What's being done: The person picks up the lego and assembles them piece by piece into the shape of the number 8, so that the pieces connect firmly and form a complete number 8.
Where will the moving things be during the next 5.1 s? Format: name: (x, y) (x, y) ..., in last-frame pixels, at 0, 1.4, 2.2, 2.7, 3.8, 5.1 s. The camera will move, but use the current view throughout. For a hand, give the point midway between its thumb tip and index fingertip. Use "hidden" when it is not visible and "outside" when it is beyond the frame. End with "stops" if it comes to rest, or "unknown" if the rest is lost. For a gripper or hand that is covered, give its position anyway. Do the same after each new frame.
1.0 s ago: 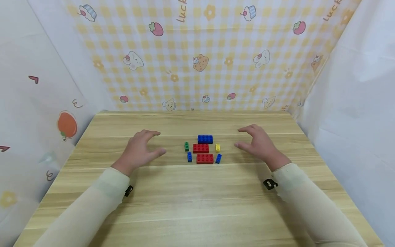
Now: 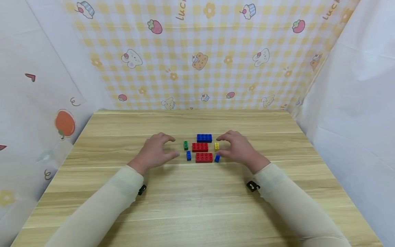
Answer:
small blue lego brick: (189, 156) (189, 156) (189, 156) (189, 155) (192, 152) (198, 153)
left hand: (174, 147) (183, 152) (186, 155) (186, 156) (190, 155) (196, 156)
right hand: (214, 147) (208, 159) stops

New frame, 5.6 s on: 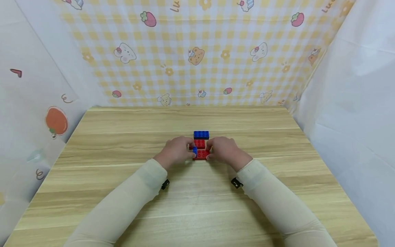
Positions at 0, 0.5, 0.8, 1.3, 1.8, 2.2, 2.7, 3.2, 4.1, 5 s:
small blue lego brick: hidden hidden hidden hidden (215, 154) (215, 154) (214, 153) (212, 150) (207, 150) (208, 151)
right hand: (205, 157) (205, 157) (205, 157) (205, 155) (212, 154) (213, 156) (213, 155) (211, 152) (206, 153) (205, 154)

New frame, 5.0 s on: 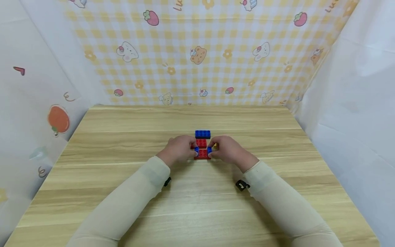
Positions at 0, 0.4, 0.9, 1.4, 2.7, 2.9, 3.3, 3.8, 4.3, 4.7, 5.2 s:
left hand: (193, 154) (194, 154) (194, 149) (190, 142) (191, 145) (191, 146) (191, 144) (192, 141) (193, 142) (195, 145) (195, 148)

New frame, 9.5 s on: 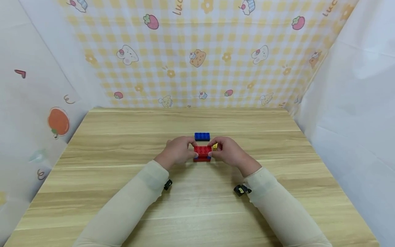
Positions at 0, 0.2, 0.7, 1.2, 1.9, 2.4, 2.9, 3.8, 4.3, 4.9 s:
small green lego brick: hidden hidden (183, 142) (183, 142) (184, 143) (184, 143) (183, 143) (188, 143) (194, 145) (196, 146)
left hand: (195, 153) (195, 153) (189, 143) (182, 141) (181, 144) (182, 146) (181, 146) (187, 145) (193, 147) (195, 149)

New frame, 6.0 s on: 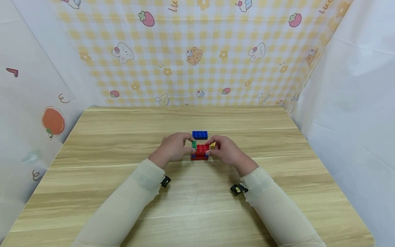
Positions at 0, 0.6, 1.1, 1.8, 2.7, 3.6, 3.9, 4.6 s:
right hand: (204, 149) (204, 150) (204, 149) (204, 149) (210, 140) stops

